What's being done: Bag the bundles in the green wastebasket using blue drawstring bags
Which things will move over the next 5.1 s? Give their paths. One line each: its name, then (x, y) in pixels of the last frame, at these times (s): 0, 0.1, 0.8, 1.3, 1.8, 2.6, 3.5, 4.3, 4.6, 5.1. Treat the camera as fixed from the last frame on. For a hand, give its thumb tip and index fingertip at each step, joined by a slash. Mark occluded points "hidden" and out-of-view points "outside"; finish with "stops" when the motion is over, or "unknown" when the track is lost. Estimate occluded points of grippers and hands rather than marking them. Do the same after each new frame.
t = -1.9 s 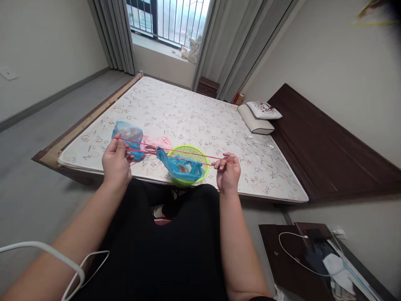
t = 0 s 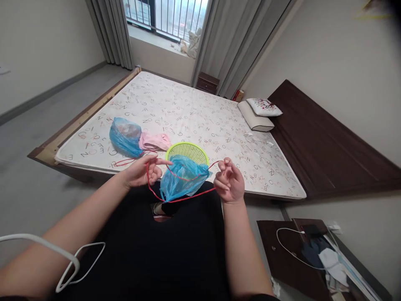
blue drawstring bag: (183, 178) (183, 177) (182, 165) (180, 175) (178, 180) (178, 170) (180, 175) stops
left hand: (158, 155)/(171, 163) (155, 149)/(165, 149) (119, 138)/(135, 132) (144, 138)/(159, 160) (174, 159)/(173, 183) (190, 185)/(188, 191) (177, 167)/(176, 172) (176, 169)/(180, 172) (176, 171)/(176, 174) (170, 168)/(175, 165)
right hand: (232, 163)/(227, 163) (227, 169)/(222, 164) (233, 161)/(238, 157) (212, 157)/(212, 155) (178, 171)/(182, 171) (205, 154)/(208, 157) (191, 175)/(182, 168) (175, 180)/(175, 169) (177, 179)/(177, 167) (179, 171)/(173, 165)

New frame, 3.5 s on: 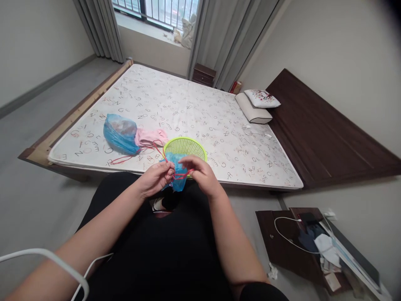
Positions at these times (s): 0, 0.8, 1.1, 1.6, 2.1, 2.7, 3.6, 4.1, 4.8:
blue drawstring bag: (177, 171) (175, 172) (175, 173) (175, 172) (174, 172) (175, 166) (178, 174) (158, 151) (88, 125)
green plastic wastebasket: (186, 150) (186, 150) (186, 150) (186, 150) (186, 150) (186, 150) (192, 155) (199, 164) (193, 158)
left hand: (173, 163)/(173, 168) (173, 165)/(177, 169) (173, 167)/(173, 171) (166, 165)/(171, 161) (170, 170)/(176, 167) (162, 164)/(163, 159) (174, 184)/(175, 191) (108, 151)/(116, 153) (128, 140)/(122, 145)
right hand: (188, 171)/(178, 164) (172, 176)/(172, 165) (175, 175)/(174, 163) (176, 167)/(170, 161) (175, 166)/(178, 162) (202, 159)/(205, 158) (197, 170)/(200, 164) stops

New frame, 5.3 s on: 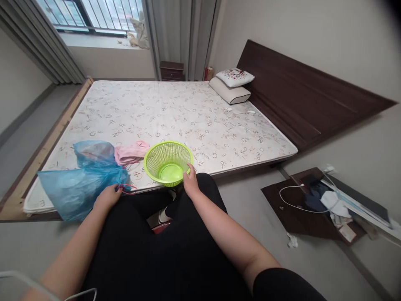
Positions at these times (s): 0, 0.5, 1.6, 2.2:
left hand: (123, 189)/(121, 188) (124, 186)/(123, 186) (115, 196)/(116, 196) (129, 190)/(128, 188)
right hand: (185, 172)/(187, 164) (192, 167)/(197, 165) (182, 166)/(188, 164) (190, 178)/(192, 180)

